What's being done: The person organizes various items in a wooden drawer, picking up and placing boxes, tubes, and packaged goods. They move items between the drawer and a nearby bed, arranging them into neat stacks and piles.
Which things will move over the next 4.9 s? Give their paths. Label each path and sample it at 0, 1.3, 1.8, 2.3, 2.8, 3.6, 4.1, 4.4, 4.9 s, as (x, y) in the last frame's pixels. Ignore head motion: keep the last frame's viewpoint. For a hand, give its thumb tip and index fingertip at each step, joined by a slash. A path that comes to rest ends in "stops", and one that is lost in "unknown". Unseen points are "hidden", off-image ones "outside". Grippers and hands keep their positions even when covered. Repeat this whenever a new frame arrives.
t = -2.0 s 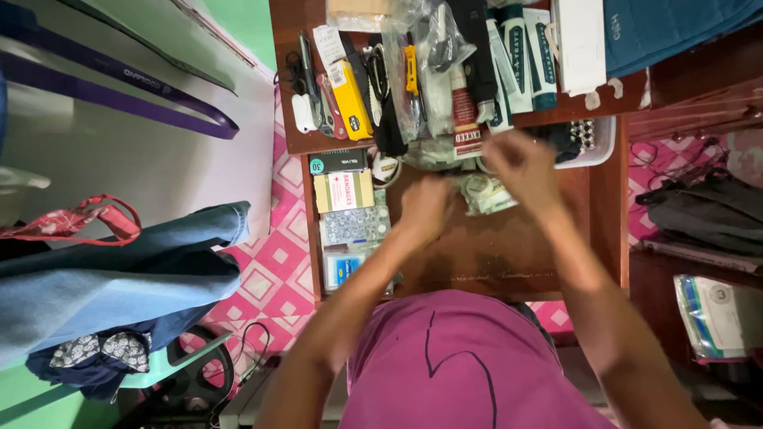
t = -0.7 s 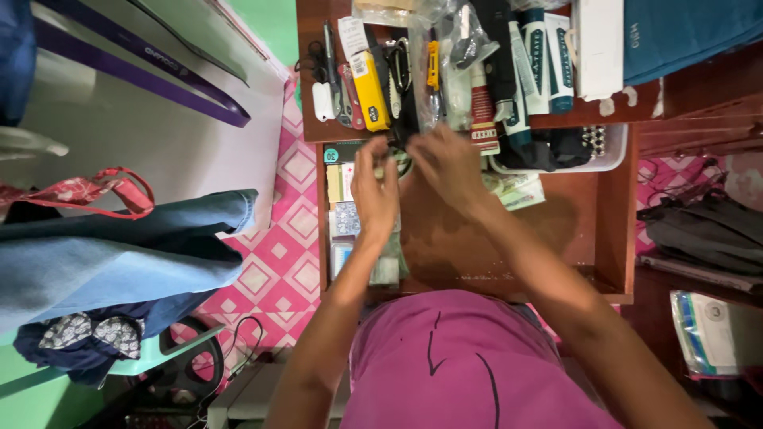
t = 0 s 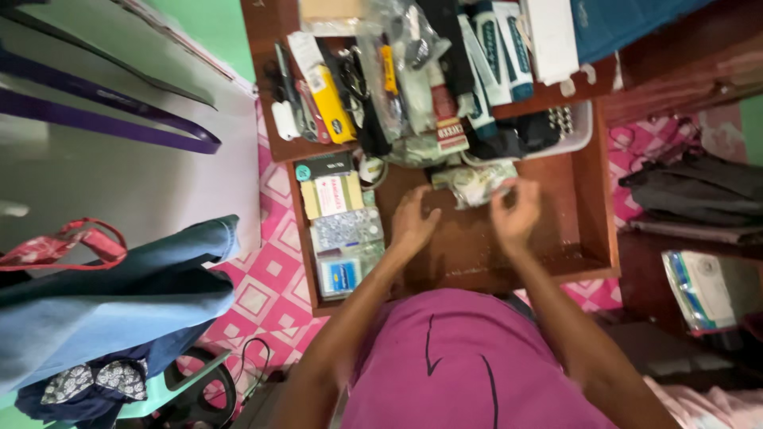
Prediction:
clear bag of small white tubes: (479, 184) (444, 182) (410, 30) (403, 28) stops
zip bag with pink seal: (417, 151) (417, 151) (417, 151) (417, 151) (417, 154) (436, 219) (517, 35) stops
left hand: (437, 210)/(427, 189) (451, 221)/(425, 156) (427, 73)/(373, 27) (416, 179)/(404, 166) (413, 161)/(417, 159) (430, 246)/(415, 219) (432, 138)/(410, 106) (419, 192)/(410, 173) (434, 169)/(418, 163)
right hand: (497, 189)/(506, 183) (456, 178)/(453, 149) (430, 33)/outside (441, 177)/(438, 175) (439, 158)/(437, 159) (472, 237)/(468, 207) (545, 56)/(556, 34) (530, 115)/(529, 114) (457, 170)/(464, 159)

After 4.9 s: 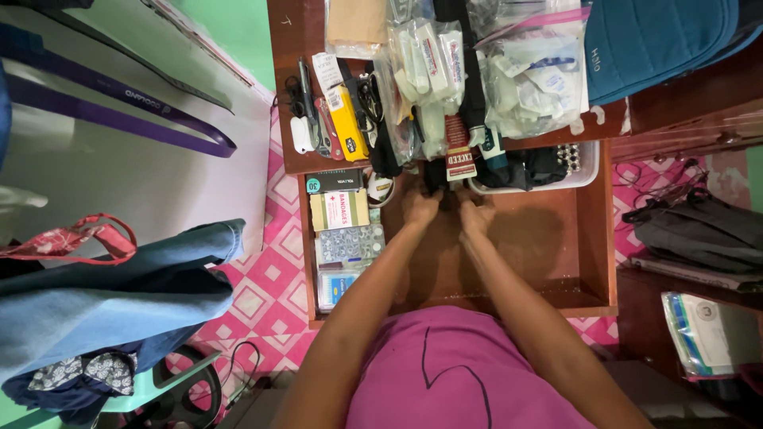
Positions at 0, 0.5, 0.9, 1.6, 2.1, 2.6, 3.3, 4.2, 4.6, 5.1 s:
black knife sheath: (434, 176) (437, 177) (443, 216) (439, 115) (472, 24) (481, 43) stops
small whitish roller: hidden hidden (460, 218) (499, 89) (498, 122) (476, 113) stops
roll of tape: (379, 188) (379, 188) (379, 188) (379, 188) (379, 188) (378, 186) (377, 183) (430, 230) (422, 231) (419, 233)
small clear plastic bag: hidden hidden hidden hidden hidden hidden hidden (456, 199) (468, 207) (472, 210)
left hand: (442, 190)/(427, 183) (453, 186)/(434, 183) (450, 253)/(442, 226) (469, 167)/(445, 126) (491, 81)/(468, 34) (436, 75)/(416, 53) (391, 211)/(386, 198) (429, 247)/(436, 230) (429, 248)/(437, 235) (426, 255)/(429, 238)
right hand: (465, 193)/(472, 183) (458, 181)/(458, 184) (455, 233)/(452, 224) (491, 112)/(486, 102) (518, 139)/(517, 136) (477, 145)/(479, 138) (405, 192)/(401, 182) (469, 221)/(467, 219) (480, 231)/(481, 226) (501, 238)/(497, 227)

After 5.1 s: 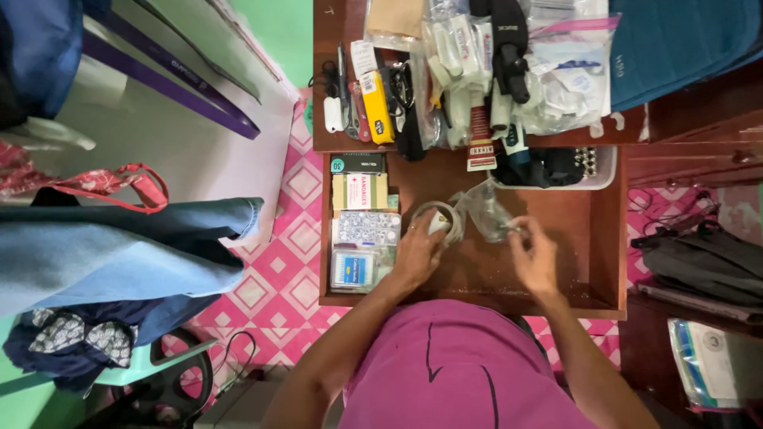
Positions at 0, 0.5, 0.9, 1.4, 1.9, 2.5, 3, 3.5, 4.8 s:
roll of tape: (436, 223) (358, 107) (365, 20) (397, 20) (394, 26) stops
small clear plastic bag: (486, 211) (424, 108) (403, 85) stops
small greenish packet: hidden (462, 215) (462, 215) (466, 218) (429, 65) hidden hidden hidden hidden
stack of clear plastic cases with blue label: (361, 248) (361, 248) (361, 248) (361, 248) (361, 248) (366, 250) (373, 252) (386, 251) (588, 17)
left hand: (440, 246)/(445, 231) (372, 138)/(369, 114) (374, 48)/(379, 18) (391, 56)/(400, 17) (335, 168)/(333, 153) (357, 268)/(333, 247) (373, 272)/(338, 251) (373, 261)/(345, 249) (590, 69)/(552, 16)
right hand: (515, 236)/(512, 225) (440, 127)/(444, 118) (450, 161)/(450, 159) (458, 232)/(468, 222) (418, 72)/(426, 59) (394, 247)/(404, 228) (391, 233)/(406, 231) (403, 239)/(408, 230) (600, 27)/(610, 26)

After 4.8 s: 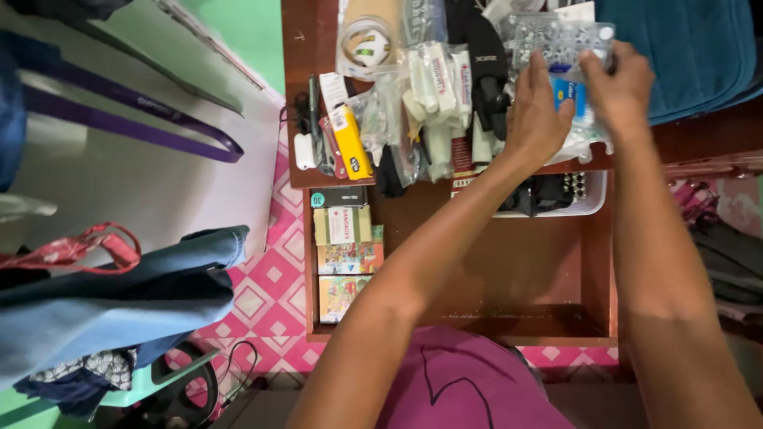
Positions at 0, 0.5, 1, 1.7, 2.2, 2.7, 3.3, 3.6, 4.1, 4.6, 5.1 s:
stack of clear plastic cases with blue label: (563, 69) (567, 72) (552, 121) stops
colorful cartoon box: (341, 298) (341, 298) (360, 298) (398, 287) (441, 264) (499, 142) (560, 71) stops
colorful cartoon box: (349, 257) (349, 257) (349, 257) (349, 257) (349, 257) (349, 257) (356, 254) (359, 252) (389, 249) (427, 259) (428, 72)
left hand: (573, 100)/(531, 45) (548, 133)/(537, 84) (351, 293)/(325, 278) (387, 285)/(357, 277) (409, 278)/(402, 269) (405, 231)/(392, 192) (363, 264)/(338, 247) (357, 267)/(327, 247) (378, 274)/(352, 254) (403, 272)/(387, 252) (390, 206)/(366, 172)
right hand: (584, 52)/(595, 48) (595, 79)/(595, 61) (388, 288)/(388, 266) (418, 284)/(425, 262) (461, 253)/(465, 236) (554, 144)/(546, 132) (642, 66)/(638, 60) (417, 235)/(415, 221) (419, 275)/(392, 228) (446, 303)/(430, 244) (430, 122)/(452, 56)

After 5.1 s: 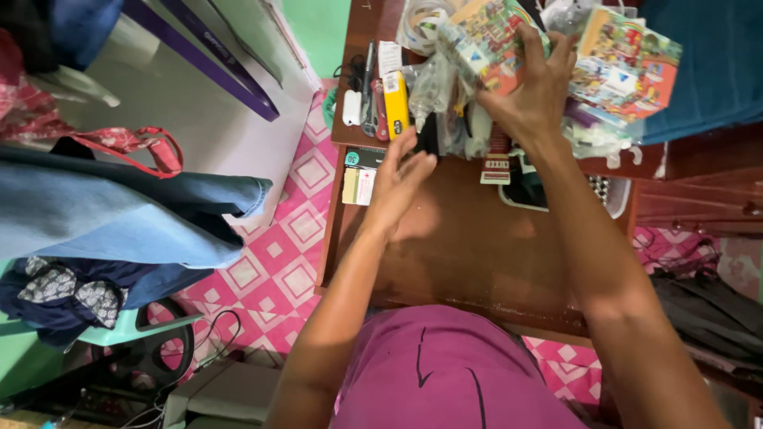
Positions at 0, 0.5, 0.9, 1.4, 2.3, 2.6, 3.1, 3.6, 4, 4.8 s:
bandages box: (360, 186) (360, 186) (375, 193) (402, 190) (349, 8) (372, 8) (372, 8) (372, 8) hidden hidden
green and black anti-smoke box: (364, 158) (364, 158) (364, 158) (364, 158) (364, 158) (364, 158) (376, 177) (379, 186) (364, 17) (385, 14)
pair of black and yellow boxes: hidden hidden hidden hidden (336, 141) (336, 141) (336, 141) (336, 141) (336, 141) (364, 157)
left hand: (431, 162)/(412, 131) (370, 218)/(352, 211) (361, 200)/(354, 201) (397, 205)/(387, 191) (340, 26)/(330, 10) (357, 14)/outside (342, 188)/(346, 178) (360, 215)/(341, 165) (358, 55)/(338, 25) (345, 168)/(353, 158)
right hand: (483, 92)/(520, 29) (434, 160)/(437, 160) (391, 196)/(397, 189) (427, 207)/(426, 201) (390, 183)/(391, 177) (400, 197)/(407, 191) (398, 201)/(408, 195) (397, 221)/(402, 214) (366, 165)/(366, 150) (370, 173)/(395, 149)

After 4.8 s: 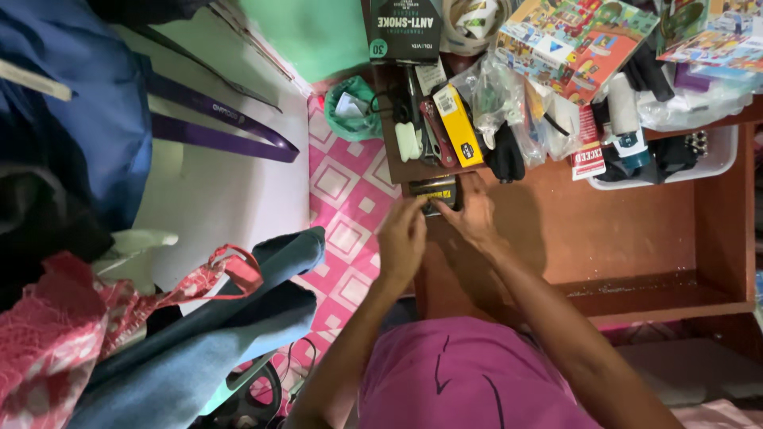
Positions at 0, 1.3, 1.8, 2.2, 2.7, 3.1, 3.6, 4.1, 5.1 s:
pair of black and yellow boxes: (435, 194) (442, 250) (449, 293) stops
black and yellow box: hidden hidden hidden hidden hidden (444, 239) (459, 253) (451, 252) (449, 249)
black and yellow box: hidden hidden hidden hidden hidden (482, 237) (492, 257) stops
white plastic tub of batteries and black items: (665, 156) (665, 156) (665, 156) (665, 156) (665, 156) (665, 156) (665, 156) (662, 158) (603, 251)
left hand: (420, 214)/(424, 200) (449, 263)/(447, 232) (455, 192)/(440, 170) (456, 191)/(446, 170) (447, 197)/(438, 165) (465, 275)/(461, 236) (456, 262)/(456, 233) (470, 263)/(472, 230) (527, 255)/(514, 220)
right hand: (435, 201)/(456, 168) (457, 264)/(449, 226) (469, 183)/(496, 148) (462, 171)/(478, 138) (459, 175)/(472, 145) (474, 262)/(488, 215) (504, 282)/(488, 234) (631, 170)/(640, 165) (577, 298)/(578, 280)

